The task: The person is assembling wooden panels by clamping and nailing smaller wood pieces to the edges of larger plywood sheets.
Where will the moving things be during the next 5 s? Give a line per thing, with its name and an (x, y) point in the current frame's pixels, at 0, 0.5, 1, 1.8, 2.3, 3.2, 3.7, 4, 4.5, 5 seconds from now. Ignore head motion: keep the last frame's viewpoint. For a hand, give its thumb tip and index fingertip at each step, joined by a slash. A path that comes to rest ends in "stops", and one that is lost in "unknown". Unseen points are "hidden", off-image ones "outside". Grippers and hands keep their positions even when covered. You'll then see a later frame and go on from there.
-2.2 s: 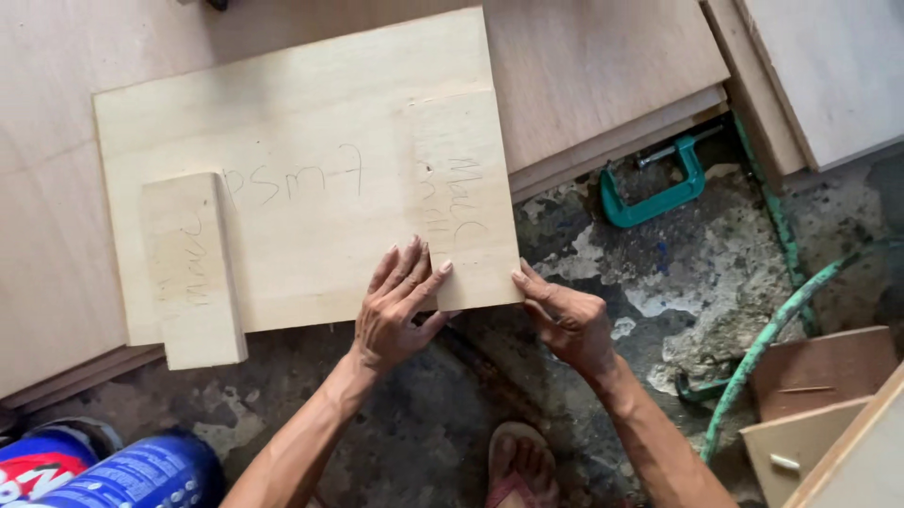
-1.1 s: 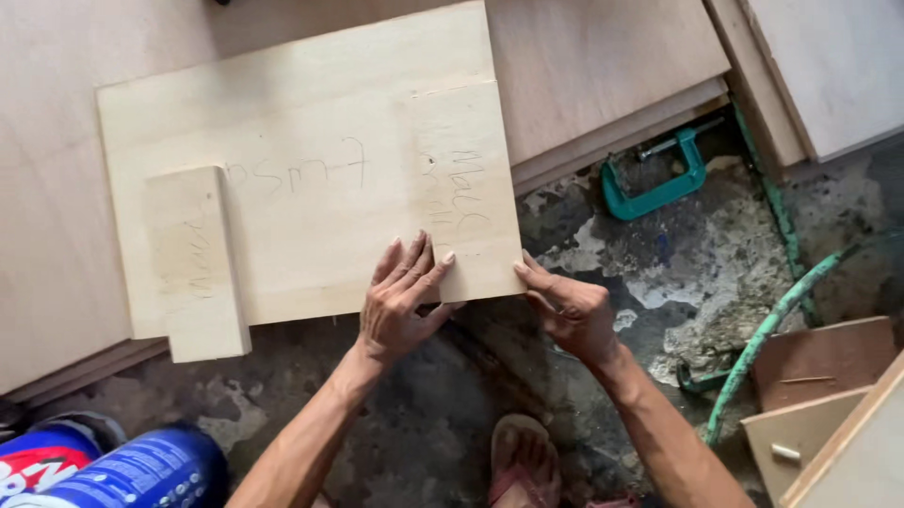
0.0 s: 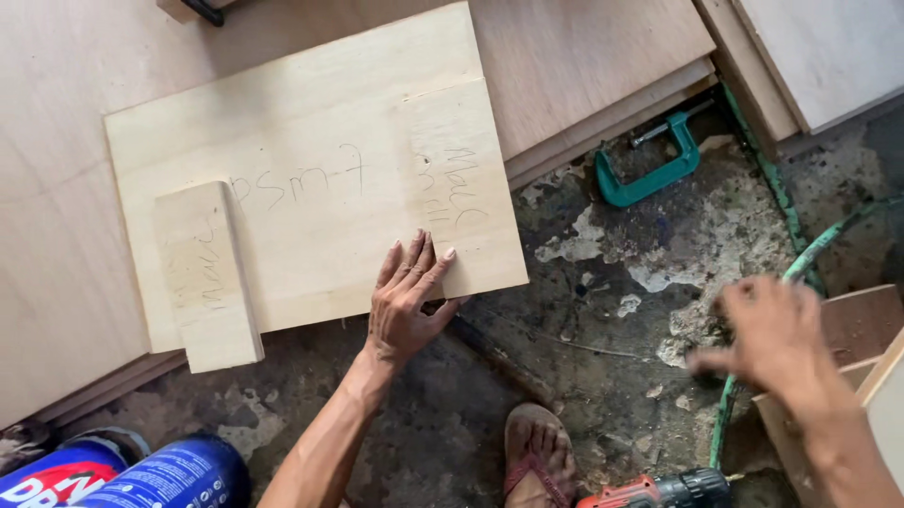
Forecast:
small dark metal C-clamp: (695, 328) (681, 308) (503, 337) (500, 293) (500, 302) (484, 298) stops
left hand: (464, 294)/(450, 250) (467, 294)/(454, 250) (466, 298)/(456, 254) (466, 299)/(458, 256) (479, 311)/(457, 256) (499, 315)/(455, 257) stops
right hand: (688, 362)/(726, 303) (669, 308)/(674, 303) (519, 321)/(510, 323) (511, 307)/(497, 300) (504, 304)/(488, 309) (511, 306)/(511, 325) (460, 275)/(480, 275) (479, 260)/(472, 254) (476, 276)/(472, 243) (468, 289)/(494, 269)

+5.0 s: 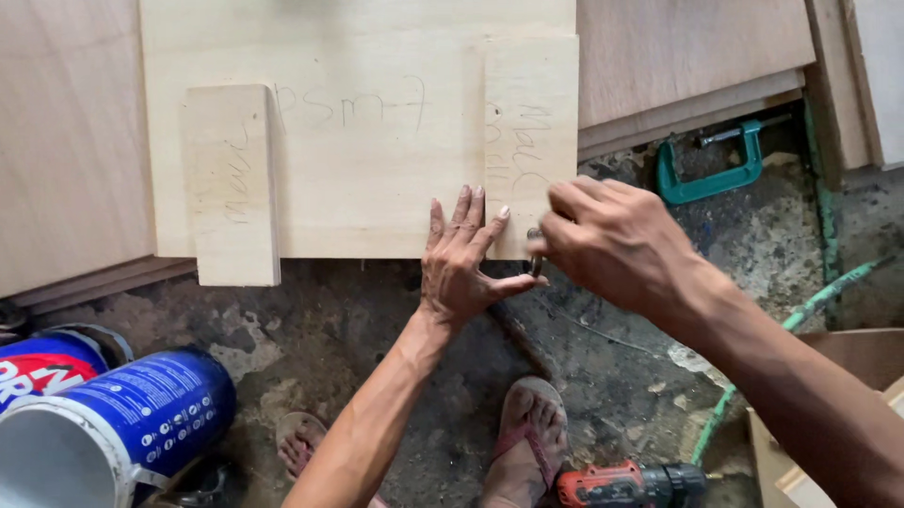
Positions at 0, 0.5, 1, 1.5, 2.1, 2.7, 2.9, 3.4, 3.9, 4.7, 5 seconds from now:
small plywood block with pencil writing and a hole: (531, 141) (530, 145) (531, 147) (532, 147) (533, 151) (538, 159) (538, 160) (532, 152) (536, 154) (538, 135) (536, 124)
left hand: (546, 281)/(505, 210) (546, 284)/(507, 214) (544, 284)/(506, 212) (543, 286)/(504, 215) (507, 264)/(511, 214) (517, 264)/(519, 217) (512, 261)/(522, 219) (518, 259)/(521, 208) (518, 261)/(519, 203) (546, 291)/(558, 200) (548, 293)/(557, 217)
right hand: (529, 247)/(557, 232) (582, 243)/(540, 196) (532, 256)/(574, 291) (531, 267)/(560, 250) (559, 232)/(540, 182) (564, 261)/(569, 217) (566, 260)/(567, 220) (594, 132)/(624, 78) (573, 91)/(639, 44) (531, 273)/(530, 227) (513, 244)/(511, 228)

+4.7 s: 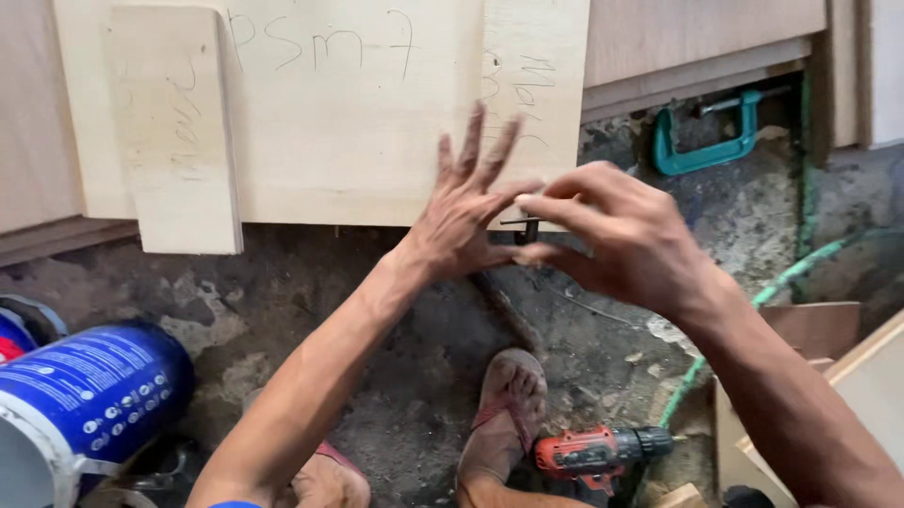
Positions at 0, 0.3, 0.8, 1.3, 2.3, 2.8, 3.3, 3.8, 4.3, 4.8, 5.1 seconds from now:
large plywood panel marked PSM-7: (332, 59) (332, 59) (332, 59) (332, 59) (332, 59) (332, 59) (332, 59) (332, 59) (406, 51) (315, 104) (315, 104)
small plywood block with pencil writing and a hole: (533, 96) (531, 83) (534, 94) (540, 103) (543, 125) (567, 58) (567, 58) (567, 58) (596, 26) (547, 143) hidden
small plywood block with pencil writing: (177, 130) (177, 130) (177, 130) (177, 130) (177, 130) (177, 130) (177, 130) (180, 135) (266, 133) (285, 125) (281, 134)
small dark metal C-clamp: (528, 230) (512, 235) (532, 241) (528, 249) (607, 144) (607, 144) (607, 144) (607, 144) (689, 142) hidden hidden
large teal C-clamp: (708, 135) (708, 135) (708, 135) (708, 135) (708, 135) (708, 135) (682, 200) (653, 259) stops
left hand: (534, 266)/(554, 170) (535, 267)/(550, 187) (539, 277)/(548, 177) (540, 266)/(542, 195) (504, 220)/(527, 156) (257, 231)/(254, 148) (292, 306)/(256, 210) (250, 252)/(195, 190) (294, 261)/(266, 211) (304, 256)/(272, 206) (298, 248)/(266, 210)
right hand: (528, 249)/(529, 199) (509, 217)/(507, 199) (566, 214)/(512, 218) (542, 216)/(540, 200) (564, 221)/(578, 181) (754, 160)/(773, 136) (636, 226)/(666, 211) (430, 216)/(423, 223) (513, 157)/(504, 159) (360, 256)/(331, 183) (344, 240)/(298, 186)

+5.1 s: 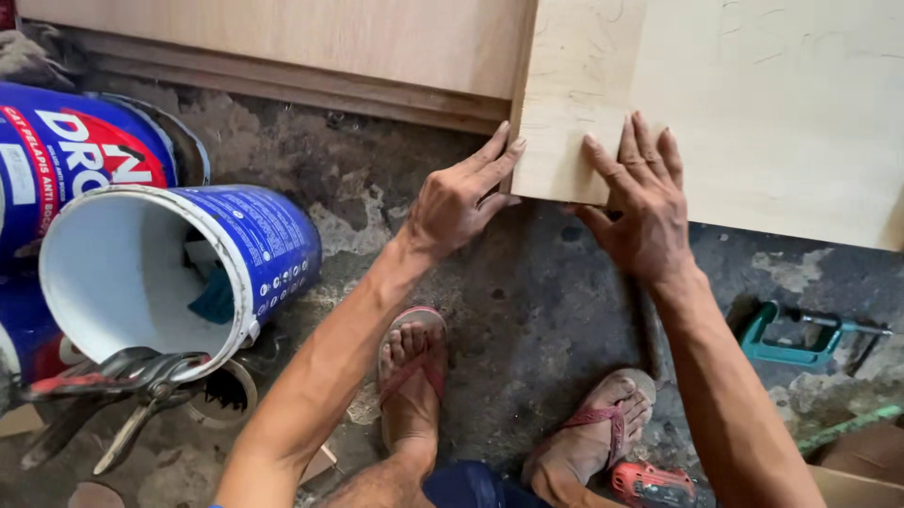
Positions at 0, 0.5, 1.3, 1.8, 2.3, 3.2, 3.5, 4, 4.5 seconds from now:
small plywood block with pencil writing: (582, 78) (573, 101) (566, 111) (567, 118) (564, 98) (560, 56) (558, 56) (558, 59) (563, 51)
left hand: (520, 195)/(528, 146) (507, 191)/(520, 152) (502, 184)/(516, 153) (501, 185)/(515, 156) (507, 187)/(513, 156) (491, 184)/(504, 155) (489, 183)/(501, 155) (487, 182)/(502, 156) (480, 185)/(501, 157)
right hand: (574, 206)/(587, 138) (558, 196)/(589, 138) (571, 196)/(591, 162) (563, 192)/(589, 152) (563, 190)/(584, 154) (573, 189)/(578, 159) stops

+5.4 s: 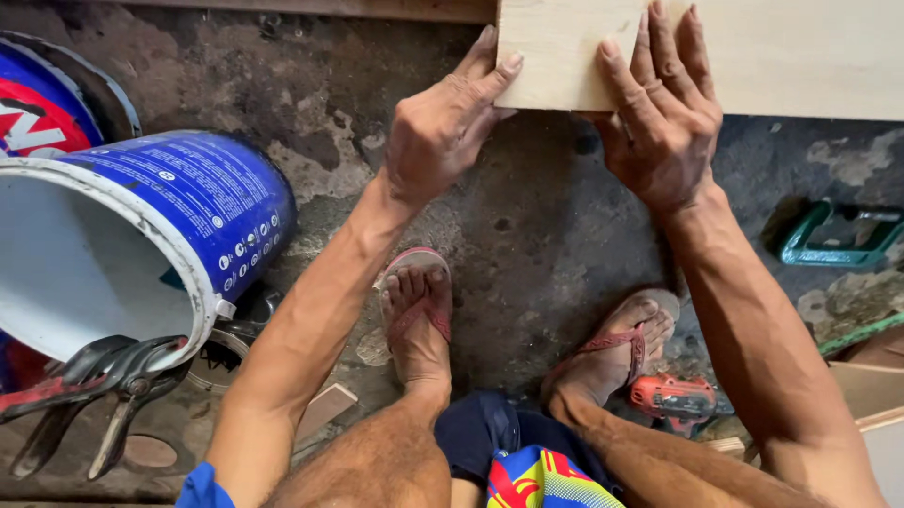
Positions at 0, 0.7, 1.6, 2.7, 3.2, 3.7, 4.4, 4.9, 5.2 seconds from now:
small plywood block with pencil writing: (565, 42) (559, 73) (560, 69) (566, 28) outside outside outside outside outside
large teal C-clamp: (840, 237) (840, 237) (840, 237) (829, 237) (839, 269) (619, 186) (581, 109) (557, 77) (558, 73)
left hand: (506, 97)/(512, 58) (504, 103)/(509, 65) (502, 99)/(510, 61) (530, 115)/(510, 54) (510, 62)/(503, 34) (528, 66)/(503, 10) (528, 64)/(521, 27) (528, 65)/(524, 23) (524, 64)/(516, 27)
right hand: (601, 119)/(604, 44) (595, 98)/(602, 50) (599, 104)/(607, 47) (866, 232)/(870, 264) (893, 279)/(902, 293) (640, 217)/(676, 222) (585, 134)/(601, 150) (577, 33)/outside (565, 12)/outside

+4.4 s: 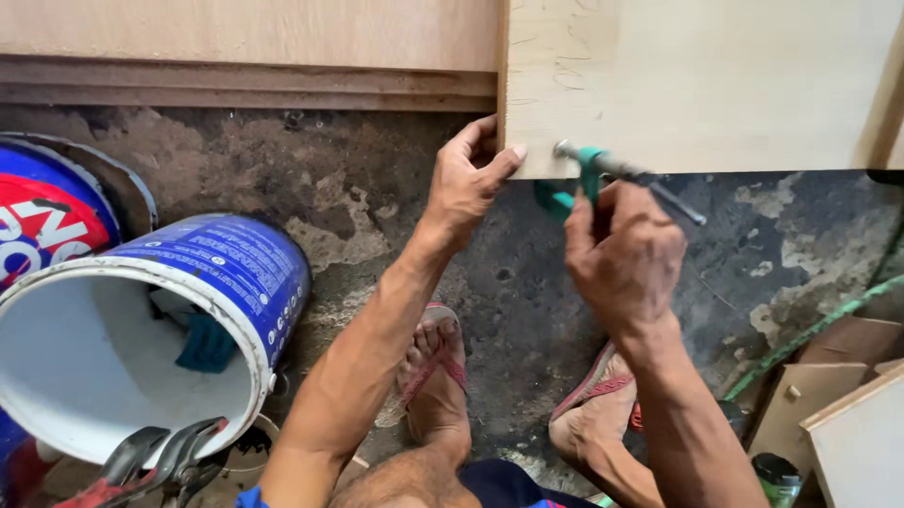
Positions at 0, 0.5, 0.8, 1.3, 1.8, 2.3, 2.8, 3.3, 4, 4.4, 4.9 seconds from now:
small plywood block with pencil writing: (559, 63) (561, 56) (560, 47) (558, 41) (554, 37) (557, 38) (555, 24) (558, 11) stops
large teal C-clamp: (576, 181) (578, 156) (581, 152) (591, 155) (591, 169) (601, 174) (602, 174) (609, 191) (601, 189) (564, 171) (558, 167)
left hand: (522, 145)/(510, 115) (525, 147)/(514, 113) (520, 145)/(506, 115) (519, 144)/(507, 114) (515, 146)/(502, 116) (518, 147)/(504, 115) (515, 147)/(505, 118) (516, 147)/(504, 121) (519, 145)/(507, 117) (534, 155)/(499, 153) (539, 131)/(545, 188)
right hand: (580, 199)/(594, 211) (584, 134)/(625, 85) (571, 119)/(597, 93) (580, 128)/(606, 105) (561, 138)/(588, 115) (575, 135)/(585, 108) (572, 124)/(594, 112) (583, 125)/(604, 113) (577, 133)/(596, 114) (622, 204)/(667, 73) (600, 106)/(579, 127)

